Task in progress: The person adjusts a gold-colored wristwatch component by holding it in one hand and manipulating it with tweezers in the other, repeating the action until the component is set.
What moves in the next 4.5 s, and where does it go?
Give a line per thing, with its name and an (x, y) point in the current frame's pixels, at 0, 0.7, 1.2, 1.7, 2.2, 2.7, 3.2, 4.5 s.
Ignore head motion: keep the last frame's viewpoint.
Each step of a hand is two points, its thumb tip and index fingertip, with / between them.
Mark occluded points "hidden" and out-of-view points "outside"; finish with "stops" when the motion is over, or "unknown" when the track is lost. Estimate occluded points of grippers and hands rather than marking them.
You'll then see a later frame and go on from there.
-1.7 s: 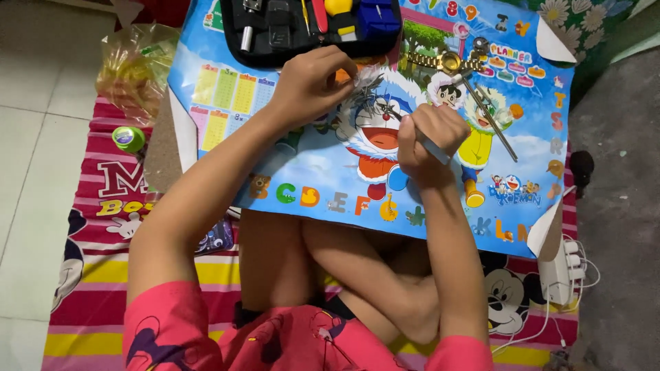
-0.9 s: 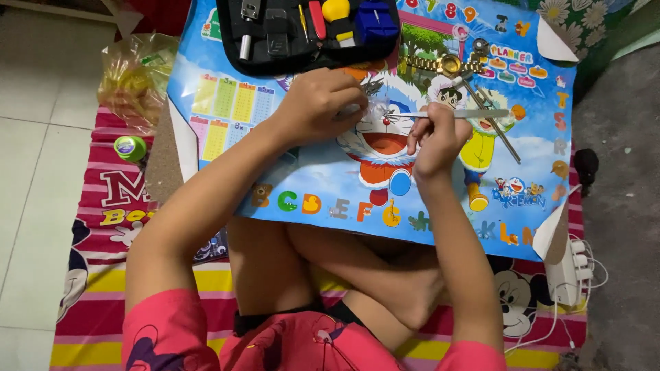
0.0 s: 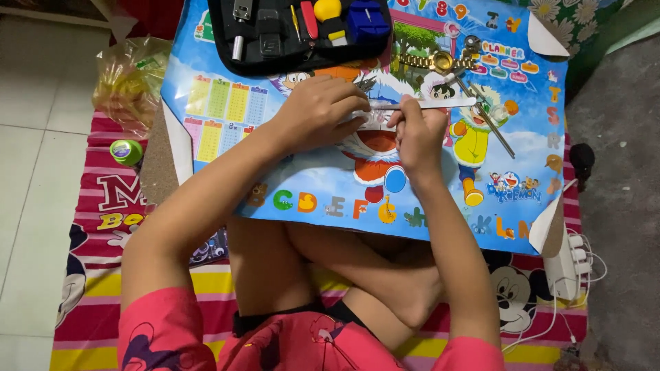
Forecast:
metal tweezers: (421, 104) (425, 137) (411, 146) (410, 136) (437, 120) (446, 114) (449, 111) (420, 117)
small clear plastic bag: (371, 113) (365, 80) (363, 72) (362, 78) (368, 87) (372, 103) (378, 111) (364, 82)
left hand: (366, 113)/(363, 108) (352, 85)/(353, 81) (349, 79)/(351, 77) (348, 84)/(349, 81) (355, 91)/(355, 86) (358, 108)/(362, 101) (358, 113)/(364, 107) (351, 88)/(351, 84)
right hand: (406, 103)/(389, 130) (402, 134)/(407, 147) (390, 153)/(409, 156) (391, 140)/(402, 155) (410, 125)/(401, 145) (432, 110)/(412, 120) (434, 101)/(416, 111) (403, 113)/(408, 124)

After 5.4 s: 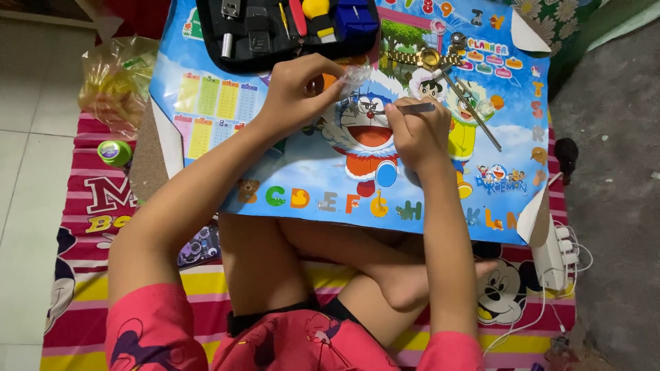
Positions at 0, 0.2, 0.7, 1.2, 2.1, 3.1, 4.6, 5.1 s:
metal tweezers: (405, 108) (415, 106) (446, 97) (434, 102) (408, 126) (433, 101) (426, 102) (420, 100)
small clear plastic bag: (356, 77) (355, 80) (362, 90) (362, 99) (359, 84) (366, 106) (356, 81) (347, 75)
left hand: (344, 84)/(341, 82) (344, 85)/(341, 83) (344, 98)/(348, 90) (348, 96)/(348, 95) (345, 91)/(345, 86) (349, 112)/(350, 108) (344, 85)/(343, 80) (336, 76)/(341, 70)
right hand: (391, 104)/(392, 120) (401, 101)/(394, 126) (442, 87)/(426, 114) (416, 96)/(409, 132) (392, 135)/(401, 157) (426, 95)/(416, 130) (416, 92)/(399, 125) (405, 95)/(399, 127)

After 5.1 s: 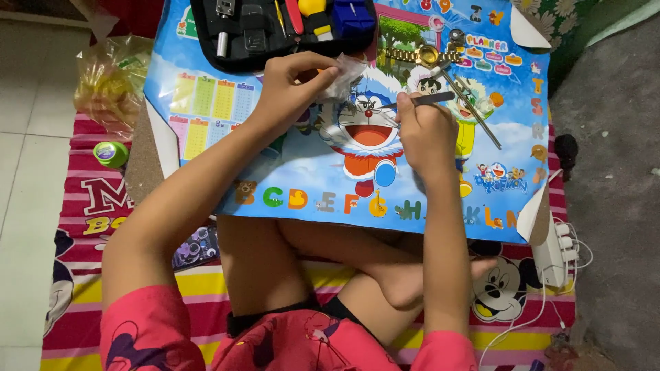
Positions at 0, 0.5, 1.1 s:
metal tweezers: (420, 100) (409, 105) (401, 112)
right hand: (405, 95)/(399, 127) (397, 102)/(395, 123) (388, 108)/(389, 116)

